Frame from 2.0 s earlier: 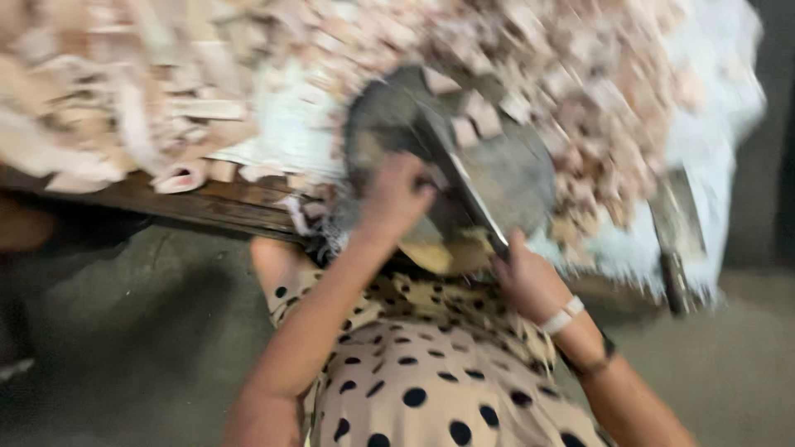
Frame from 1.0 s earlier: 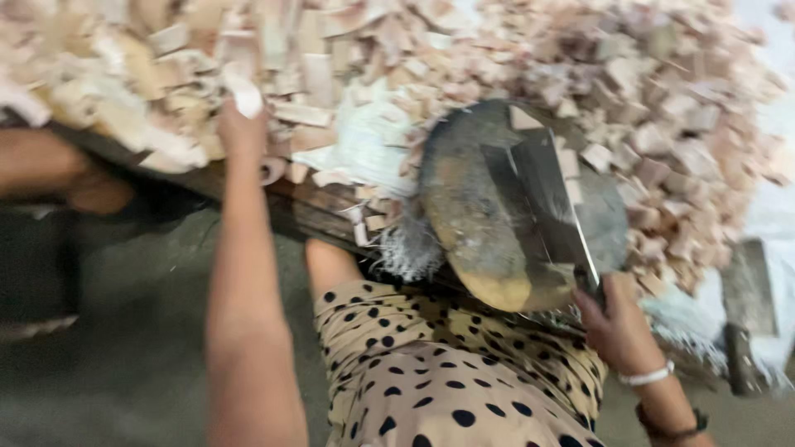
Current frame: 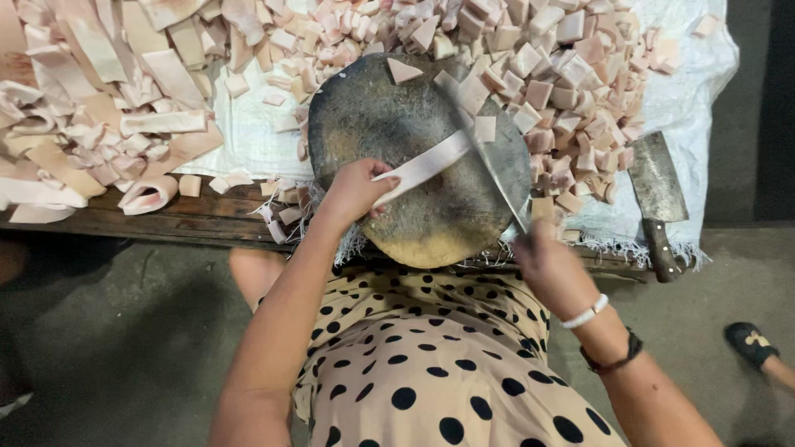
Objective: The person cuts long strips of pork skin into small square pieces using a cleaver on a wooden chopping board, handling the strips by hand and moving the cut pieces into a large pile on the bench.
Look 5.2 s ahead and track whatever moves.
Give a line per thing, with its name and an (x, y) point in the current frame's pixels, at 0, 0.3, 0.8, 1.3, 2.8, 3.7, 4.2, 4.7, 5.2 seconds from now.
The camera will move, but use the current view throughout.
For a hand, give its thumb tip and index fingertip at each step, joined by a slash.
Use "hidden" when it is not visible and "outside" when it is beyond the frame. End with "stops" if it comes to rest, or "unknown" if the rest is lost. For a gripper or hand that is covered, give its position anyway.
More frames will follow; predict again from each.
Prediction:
steel cleaver with dark handle: (484, 155) (499, 129) (475, 185) (487, 190) (460, 165) (471, 127) (446, 160) (453, 148) (504, 97)
long white pork skin strip: (420, 168) (417, 175) (412, 184) (417, 184) (408, 172) (405, 165) (403, 169) (402, 169) (424, 156)
left hand: (396, 182)/(390, 181) (388, 195)/(388, 188) (384, 195)/(391, 179) (390, 198)/(395, 183) (394, 178)/(388, 172) (390, 180)/(384, 167) (391, 181)/(380, 170) (383, 186)/(374, 177) (412, 170)/(400, 160)
right hand: (517, 234)/(537, 229) (538, 237)/(555, 225) (515, 279)/(529, 250) (522, 277)/(541, 267) (507, 261)/(527, 251) (510, 231)/(531, 233) (495, 246)/(517, 239) (499, 252)/(517, 244) (531, 234)/(549, 229)

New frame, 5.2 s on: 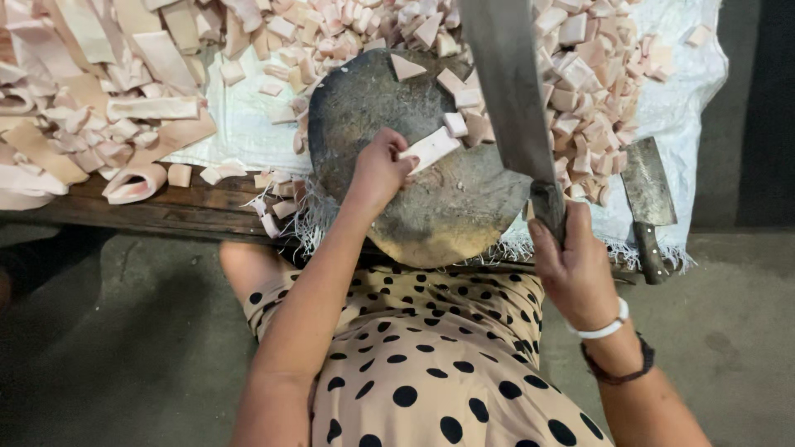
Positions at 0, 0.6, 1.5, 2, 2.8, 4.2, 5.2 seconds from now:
steel cleaver with dark handle: (512, 93) (515, 86) (501, 106) (497, 141) (502, 148) stops
curled pink pork skin strip: (134, 184) (134, 184) (134, 184) (147, 156) (284, 151) hidden (264, 197)
left hand: (414, 164)/(402, 153) (403, 159)/(390, 148) (227, 146)/(196, 145) (168, 149)/(156, 151) (257, 131)/(250, 120) (264, 82)/(225, 75) (245, 71)/(235, 62)
right hand: (534, 231)/(551, 227) (521, 229)/(537, 223) (537, 231)/(552, 235) (531, 231)/(541, 237) (535, 235)/(546, 241) (533, 234)/(545, 238) (528, 237)/(539, 238)

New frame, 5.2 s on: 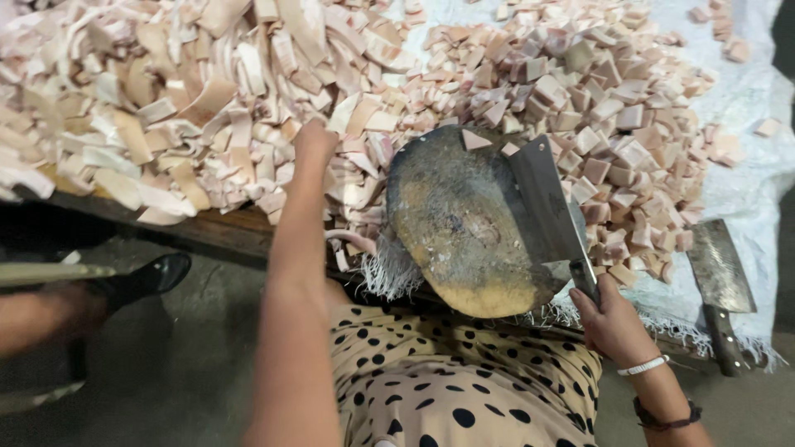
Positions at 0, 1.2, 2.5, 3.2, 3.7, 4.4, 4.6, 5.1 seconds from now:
steel cleaver with dark handle: (549, 209) (542, 182) (493, 220) (494, 209) (505, 224) (527, 171) (503, 208) (554, 187)
pale flat pork skin strip: (340, 114) (477, 219) (469, 219) (448, 200) (454, 206) (472, 209) (476, 210) hidden
left hand: (332, 132)/(324, 124) (445, 233)/(443, 220) (456, 223)/(443, 219) (437, 213)/(427, 199) (449, 212)/(444, 208) (460, 213)/(450, 200) (439, 207)/(432, 199) (471, 197)/(471, 192)
right hand: (572, 293)/(582, 296) (569, 283)/(589, 288) (534, 300)/(552, 287) (548, 293)/(569, 284) (566, 301)/(582, 292) (566, 291)/(591, 288) (537, 302)/(552, 295) (570, 285)/(579, 288)

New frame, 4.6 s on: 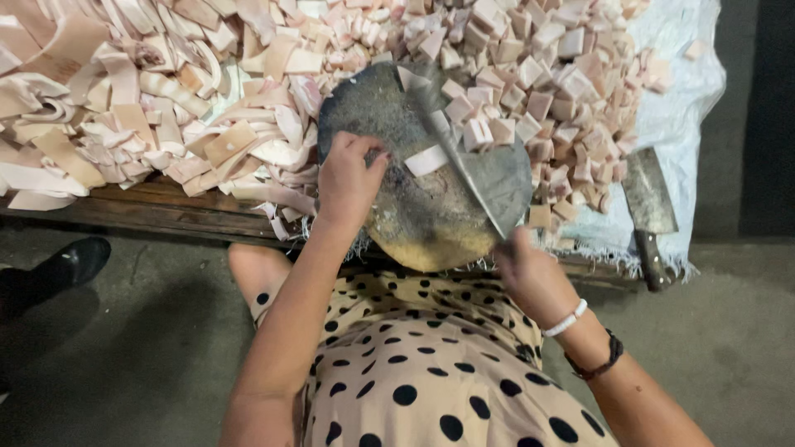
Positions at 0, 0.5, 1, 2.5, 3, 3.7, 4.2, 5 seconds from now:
steel cleaver with dark handle: (455, 155) (507, 126) (435, 177) (437, 183) (513, 117) (447, 176) (476, 159) (483, 157)
short tan pork skin strip: (229, 143) (229, 143) (231, 145) (409, 171) hidden hidden hidden hidden
curved pinkish pork skin strip: hidden hidden hidden (227, 133) (227, 133) (206, 112) (189, 90) hidden
left hand: (385, 160)/(377, 152) (420, 145)/(420, 139) (239, 162)/(217, 141) (362, 175)/(361, 167) (317, 167)/(323, 152) (185, 124)/(186, 115) (211, 113)/(171, 71) (225, 67)/(226, 63)
right hand: (496, 251)/(511, 243) (527, 230)/(536, 232) (498, 256)/(510, 255) (497, 251)/(516, 242) (545, 221)/(557, 214) (508, 258)/(517, 260) (521, 247)/(530, 248) (518, 242)/(536, 245)

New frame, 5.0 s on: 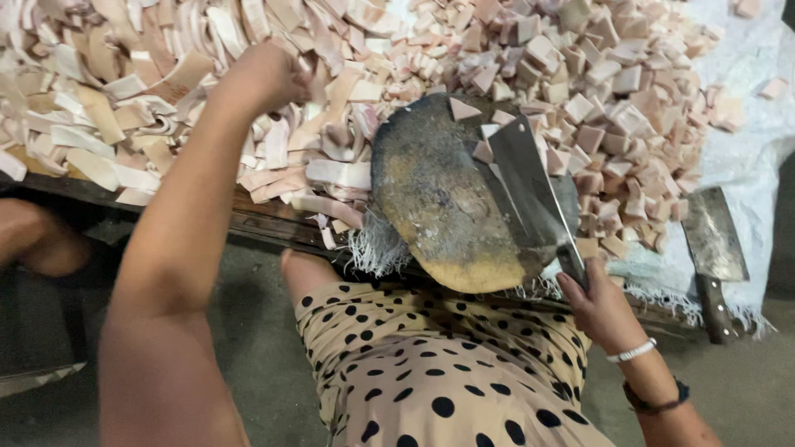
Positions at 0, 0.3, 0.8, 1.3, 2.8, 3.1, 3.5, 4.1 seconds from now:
steel cleaver with dark handle: (532, 189) (554, 178) (522, 183) (512, 178) (526, 153) (515, 193) (485, 214) (543, 150)
long pale pink pork skin strip: (311, 84) (453, 94) (464, 191) (444, 181) (459, 193) (452, 195) (447, 194) hidden
left hand: (304, 90)/(305, 87) (430, 117)/(448, 105) (427, 216)/(435, 206) (422, 216)/(426, 205) (443, 216)/(434, 187) (446, 219)/(441, 207) (419, 205)/(410, 194) (433, 155)/(429, 146)
right hand: (560, 276)/(579, 281) (575, 275)/(579, 281) (558, 290)/(578, 281) (555, 286)/(574, 285) (564, 289)/(586, 280) (563, 293)/(581, 287) (539, 294)/(558, 286) (579, 260)/(603, 254)

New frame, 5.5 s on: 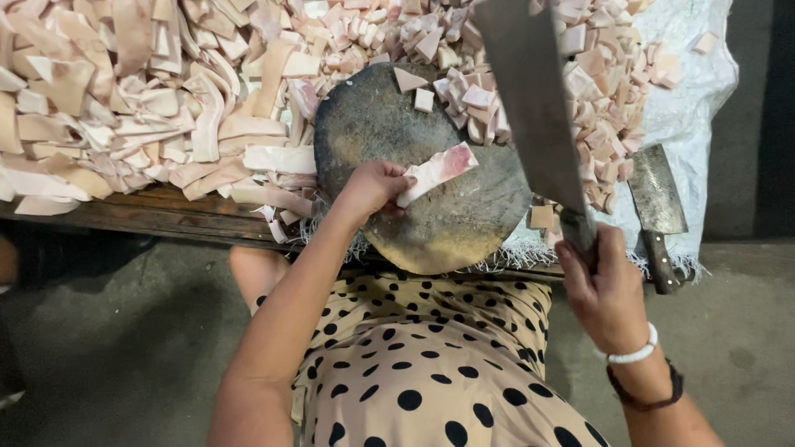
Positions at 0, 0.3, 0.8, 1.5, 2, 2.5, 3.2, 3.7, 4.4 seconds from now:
steel cleaver with dark handle: (537, 106) (488, 176) (481, 161) (485, 137) (456, 175) (464, 166) (468, 172) (493, 130) (483, 140)
white pork skin strip with red tip: (436, 173) (428, 181) (426, 177) (423, 180) (420, 185) (428, 171) (444, 203) (429, 156) (422, 163)
left hand: (411, 180)/(410, 185) (411, 191)/(408, 197) (404, 189)/(403, 190) (407, 189)/(404, 194) (409, 190)/(404, 193) (419, 184)/(410, 171) (439, 211)/(432, 205) (422, 160)/(409, 141) (414, 184)/(405, 175)
right hand: (560, 254)/(580, 243) (536, 267)/(552, 264) (531, 260)/(551, 256) (520, 239)/(538, 240) (510, 267)/(532, 258) (515, 247)/(537, 239) (513, 257)/(534, 250) (528, 241)/(552, 236) (517, 246)/(542, 243)

